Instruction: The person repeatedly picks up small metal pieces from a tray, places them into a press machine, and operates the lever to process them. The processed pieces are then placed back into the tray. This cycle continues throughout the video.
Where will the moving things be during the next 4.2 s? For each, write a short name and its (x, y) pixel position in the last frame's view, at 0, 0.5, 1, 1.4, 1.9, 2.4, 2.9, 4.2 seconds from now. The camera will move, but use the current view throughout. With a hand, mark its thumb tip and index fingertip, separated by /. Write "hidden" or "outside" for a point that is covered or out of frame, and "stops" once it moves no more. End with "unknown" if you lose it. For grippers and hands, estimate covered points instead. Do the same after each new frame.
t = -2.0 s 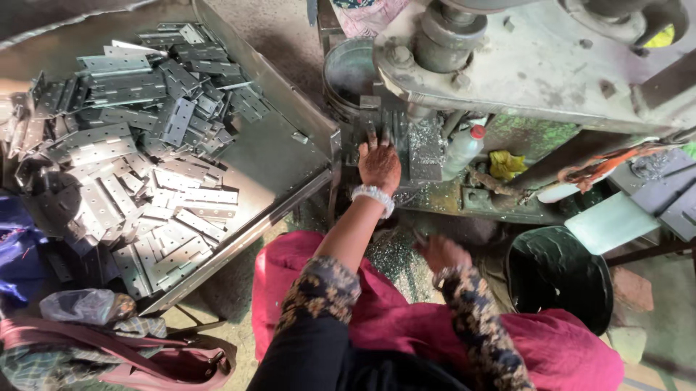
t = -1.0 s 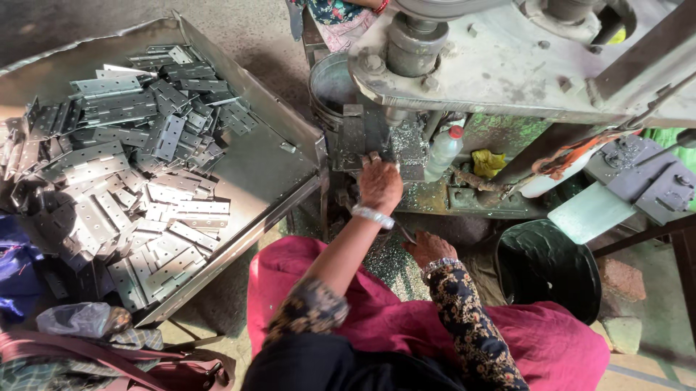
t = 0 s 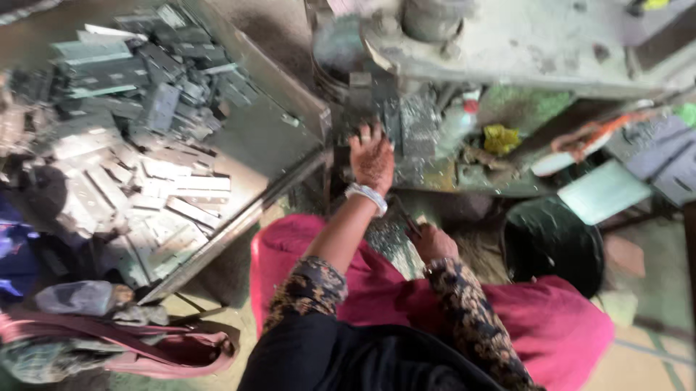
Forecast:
bent metal press lever: (406, 217) (407, 212) (407, 213) (408, 214) (414, 216) (412, 200) (414, 201) (407, 211)
steel hinge: (383, 117) (383, 113) (381, 109) (382, 105) stops
bunch of steel hinges: hidden hidden hidden (199, 197) (192, 194) (185, 191) (281, 147) (281, 147)
left hand: (389, 144)/(382, 134) (385, 145)/(382, 139) (383, 142)/(380, 135) (381, 143)/(376, 135) (384, 140)/(380, 130) (230, 189)/(210, 183) (224, 176)/(185, 168) (394, 170)/(377, 147)
right hand: (407, 225)/(422, 227) (407, 224)/(421, 224) (405, 228)/(423, 230) (405, 228)/(423, 229) (414, 229)/(428, 226) (418, 215)/(433, 212) (418, 216)/(433, 211) (407, 221)/(420, 215)

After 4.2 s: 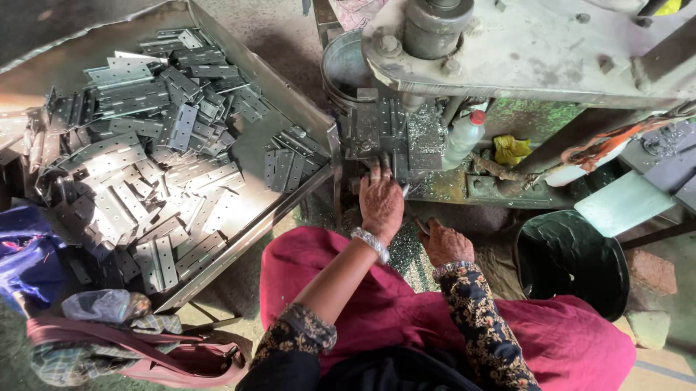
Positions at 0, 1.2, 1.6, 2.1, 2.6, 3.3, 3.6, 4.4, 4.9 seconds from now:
steel hinge: (388, 165) (392, 142) (392, 133) (392, 122) (389, 143) (392, 118) (392, 114) (384, 125) (397, 128)
left hand: (404, 182)/(387, 160) (396, 168)/(391, 159) (394, 161)/(391, 146) (395, 149)/(390, 133) (403, 177)/(388, 152) (396, 149)/(390, 130) (388, 134)/(388, 121) (380, 138)/(384, 131) (402, 155)/(403, 142)
right hand: (417, 233)/(431, 227) (420, 239)/(434, 242) (420, 244)/(435, 247) (421, 244)/(439, 252) (415, 228)/(433, 228) (418, 226)/(435, 223) (419, 225)/(435, 221) (413, 236)/(429, 233) (410, 229)/(426, 224)

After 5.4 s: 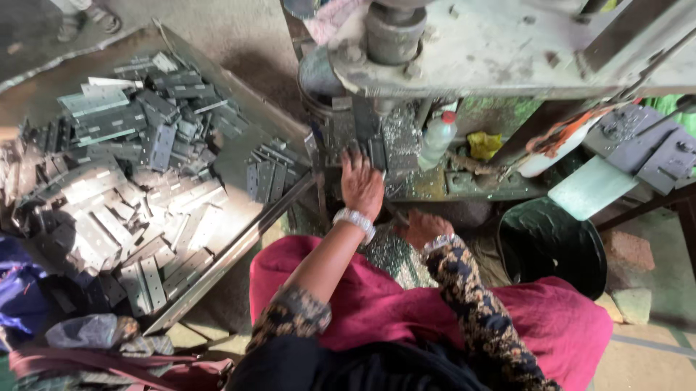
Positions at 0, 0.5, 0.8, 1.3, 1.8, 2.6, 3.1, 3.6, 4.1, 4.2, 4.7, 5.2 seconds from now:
bent metal press lever: (397, 217) (400, 226) (400, 232) (402, 231) (409, 227) (404, 218) (404, 224) (405, 233) (407, 218) (405, 223) (402, 233) (404, 229)
steel hinge: (371, 153) (370, 146) (369, 136) (369, 130) (371, 121) (368, 123) (368, 123) hidden hidden hidden hidden hidden
steel hinge: hidden hidden hidden hidden hidden (256, 172) (373, 162) (372, 146) (374, 138) (371, 137) (369, 131) (371, 124)
left hand: (381, 175)/(370, 167) (380, 168)/(372, 159) (377, 167)/(371, 153) (375, 158)/(369, 145) (373, 162)/(369, 144) (263, 183)/(258, 182) (385, 176)/(371, 161) (382, 172)/(374, 162) (379, 165)/(372, 153) (380, 161)/(372, 148) (374, 155)/(369, 142) (378, 146)/(372, 138)
right hand: (394, 227)/(415, 219) (405, 243)/(416, 239) (401, 243)/(415, 244) (402, 244)/(419, 244) (410, 244)/(425, 239) (405, 231)/(421, 228) (403, 233)/(418, 227) (405, 243)/(421, 244) (405, 236)/(421, 235) (405, 237)/(419, 237) (403, 242)/(417, 245) (406, 240)/(420, 239)

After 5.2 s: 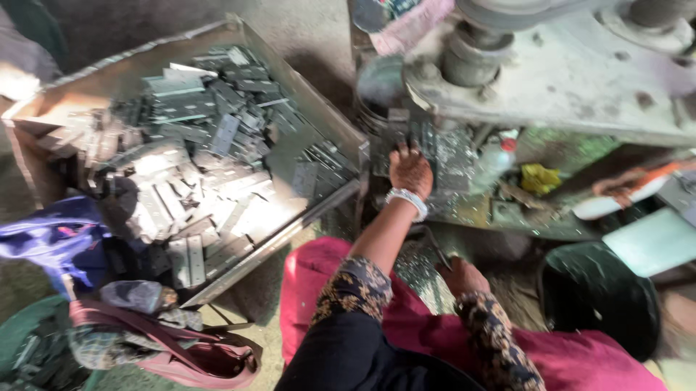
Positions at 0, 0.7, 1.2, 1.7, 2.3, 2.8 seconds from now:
bent metal press lever: (437, 250) (441, 236) (443, 234) (436, 239) (436, 246) (432, 254)
steel hinge: (421, 139) (419, 150) (420, 158) (418, 165) (418, 151) (418, 144)
left hand: (424, 163)/(419, 153) (424, 179)/(416, 164) (433, 174)/(429, 173) (429, 182)/(413, 168) (422, 177)/(414, 171) (422, 170)/(412, 157)
right hand: (437, 262)/(452, 263) (442, 250)/(459, 245) (443, 242)/(460, 237) (435, 252)/(450, 248) (433, 262)/(449, 267) (433, 262)/(444, 270)

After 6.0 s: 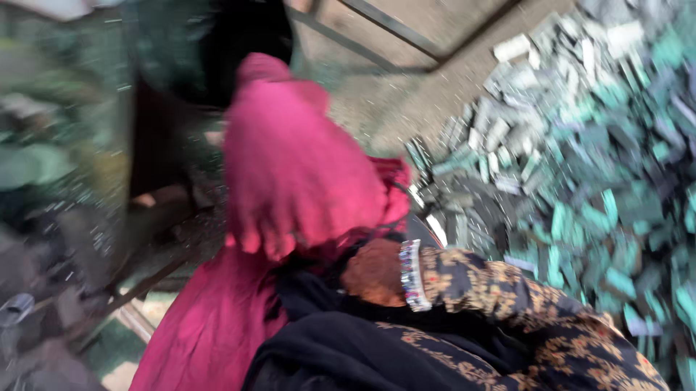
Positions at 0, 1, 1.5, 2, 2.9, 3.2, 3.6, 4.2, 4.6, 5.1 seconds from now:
bent metal press lever: hidden (136, 215) (202, 201) (190, 214) (184, 201) (194, 194) (200, 192) (145, 218) (154, 211) (196, 194)
steel hinge: hidden (30, 273) (17, 267) (17, 263) outside outside outside (33, 275) (37, 270) (6, 258)
right hand: (361, 288)/(351, 278) (149, 205)/(142, 191) (209, 206)/(212, 189) (211, 214)/(219, 199) (198, 203)/(211, 179) (205, 196)/(220, 174) (210, 195)/(218, 171) (160, 220)/(154, 197) (173, 210)/(162, 188) (212, 197)/(220, 175)

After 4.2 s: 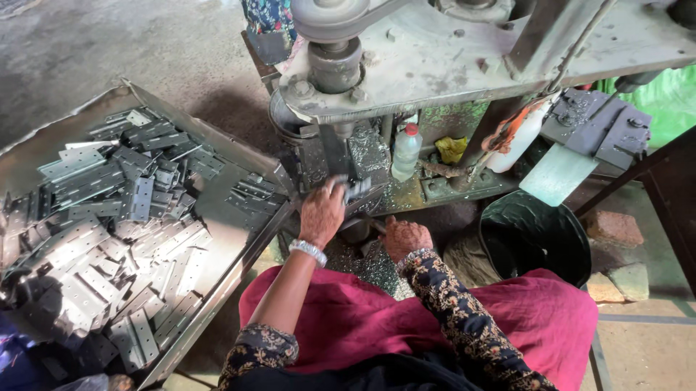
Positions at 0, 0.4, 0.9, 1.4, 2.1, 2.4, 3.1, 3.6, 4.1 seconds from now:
bent metal press lever: (376, 226) (380, 229) (387, 249) (390, 247) (389, 234) (390, 246) (395, 228) (381, 214) (379, 212)
steel hinge: (343, 182) (339, 181) (342, 165) (343, 161) (343, 154) (342, 153) (341, 146) stops
left hand: (342, 198)/(345, 186) (360, 189)/(348, 188) (357, 181)/(343, 175) (358, 178)/(343, 165) (353, 175)/(344, 163) (350, 177)/(343, 166) (308, 198)/(306, 187) (256, 197)/(256, 183) (249, 222)/(237, 209)
right hand: (380, 236)/(392, 227) (386, 242)/(398, 230) (393, 262)/(407, 261) (393, 256)/(409, 258) (395, 254)/(410, 253) (392, 257)/(408, 258) (402, 236)/(415, 224) (396, 215)/(409, 209) (392, 220)/(403, 211)

